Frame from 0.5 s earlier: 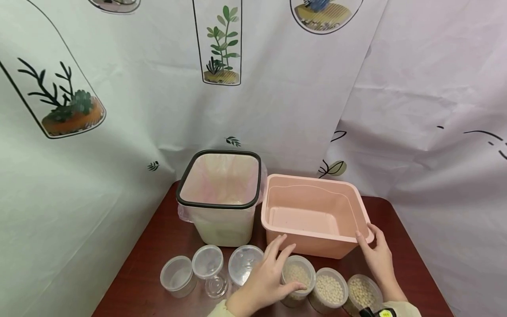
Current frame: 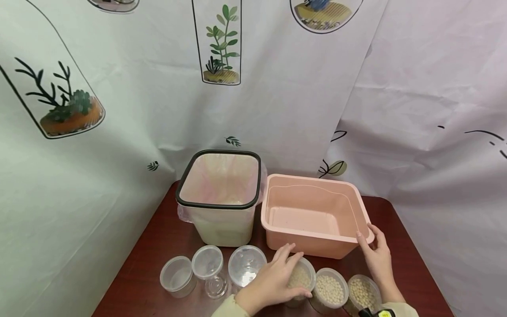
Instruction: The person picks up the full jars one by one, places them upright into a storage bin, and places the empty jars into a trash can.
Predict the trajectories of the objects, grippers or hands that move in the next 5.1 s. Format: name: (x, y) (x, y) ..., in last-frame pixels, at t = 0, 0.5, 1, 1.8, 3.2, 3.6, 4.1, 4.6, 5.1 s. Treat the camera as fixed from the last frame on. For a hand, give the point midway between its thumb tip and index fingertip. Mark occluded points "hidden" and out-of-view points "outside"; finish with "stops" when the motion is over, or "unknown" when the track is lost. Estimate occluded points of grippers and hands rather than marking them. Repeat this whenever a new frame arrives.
clear lidded jar of fine pale grains: (299, 281) (299, 280) (301, 280) (299, 269) (302, 222) (303, 208) (298, 204) (297, 209) (295, 214)
left hand: (305, 277) (308, 286) (306, 283) (305, 269) (305, 222) (306, 207) (301, 202) (298, 206) (296, 214)

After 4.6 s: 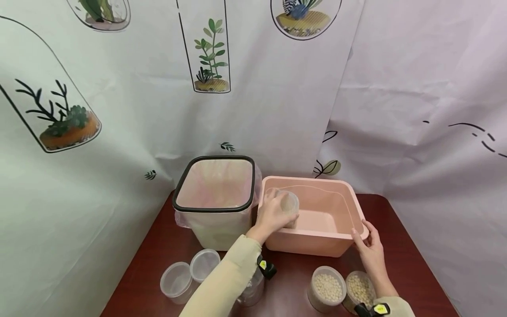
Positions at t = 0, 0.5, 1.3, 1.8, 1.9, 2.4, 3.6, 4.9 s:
clear lidded jar of fine pale grains: (288, 208) (288, 214) (285, 218) (284, 218) (284, 218) (277, 217) stops
left hand: (291, 205) (290, 214) (286, 220) (288, 217) (289, 216) (300, 212) (328, 272) (331, 294)

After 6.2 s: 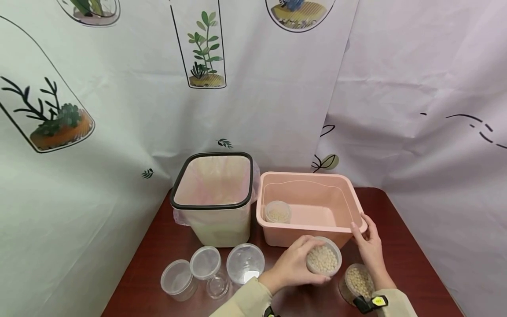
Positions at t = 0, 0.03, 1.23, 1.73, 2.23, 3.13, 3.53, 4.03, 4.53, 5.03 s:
clear lidded jar of white beans: (322, 260) (322, 259) (319, 213) (316, 201) (313, 195) (312, 203) (311, 208) (307, 211) (305, 216) (304, 216)
left hand: (326, 266) (326, 266) (321, 217) (317, 201) (315, 196) (314, 202) (312, 207) (309, 215) (304, 218) (320, 205)

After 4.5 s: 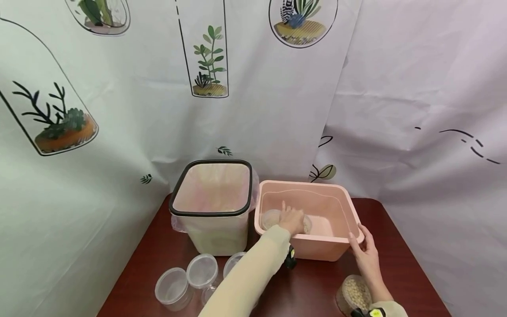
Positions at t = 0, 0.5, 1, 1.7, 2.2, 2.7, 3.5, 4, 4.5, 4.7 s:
clear lidded jar of yellowish beans: (354, 295) (354, 295) (354, 295) (354, 295) (354, 295) (363, 294) (362, 294) (362, 295) (358, 286) (357, 278)
left hand: (302, 226) (318, 214) (335, 220) (356, 257) (367, 276) (375, 297) (370, 304) (368, 302) (364, 291) (363, 284)
right hand: (356, 232) (355, 232) (355, 233) (365, 233) (386, 242) (399, 253) (399, 261) (398, 258) (394, 255) (391, 253)

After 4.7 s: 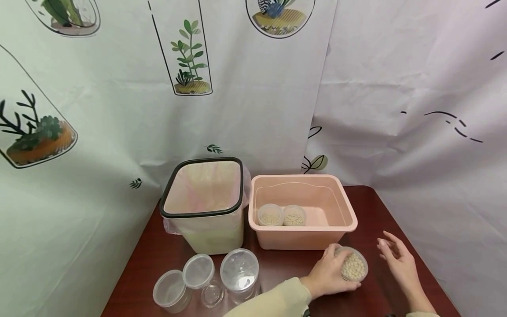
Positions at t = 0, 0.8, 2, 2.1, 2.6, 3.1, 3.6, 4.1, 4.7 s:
clear lidded jar of yellowish beans: (352, 267) (349, 247) (334, 204) (333, 202) (330, 201) (330, 208) (331, 214) (326, 216) (320, 219)
left hand: (356, 273) (355, 252) (338, 204) (336, 202) (332, 202) (333, 211) (334, 216) (327, 219) (323, 211)
right hand: (384, 240) (373, 232) (354, 221) stops

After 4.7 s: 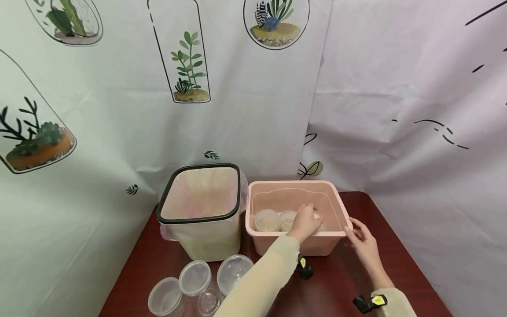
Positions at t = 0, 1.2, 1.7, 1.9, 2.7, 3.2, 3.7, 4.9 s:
left hand: (319, 215) (310, 210) (286, 200) (276, 196) (236, 196) (203, 198) (174, 205) (168, 216)
right hand: (348, 226) (351, 220) (320, 225) (308, 228) (273, 247) (250, 267) (241, 284) (234, 292)

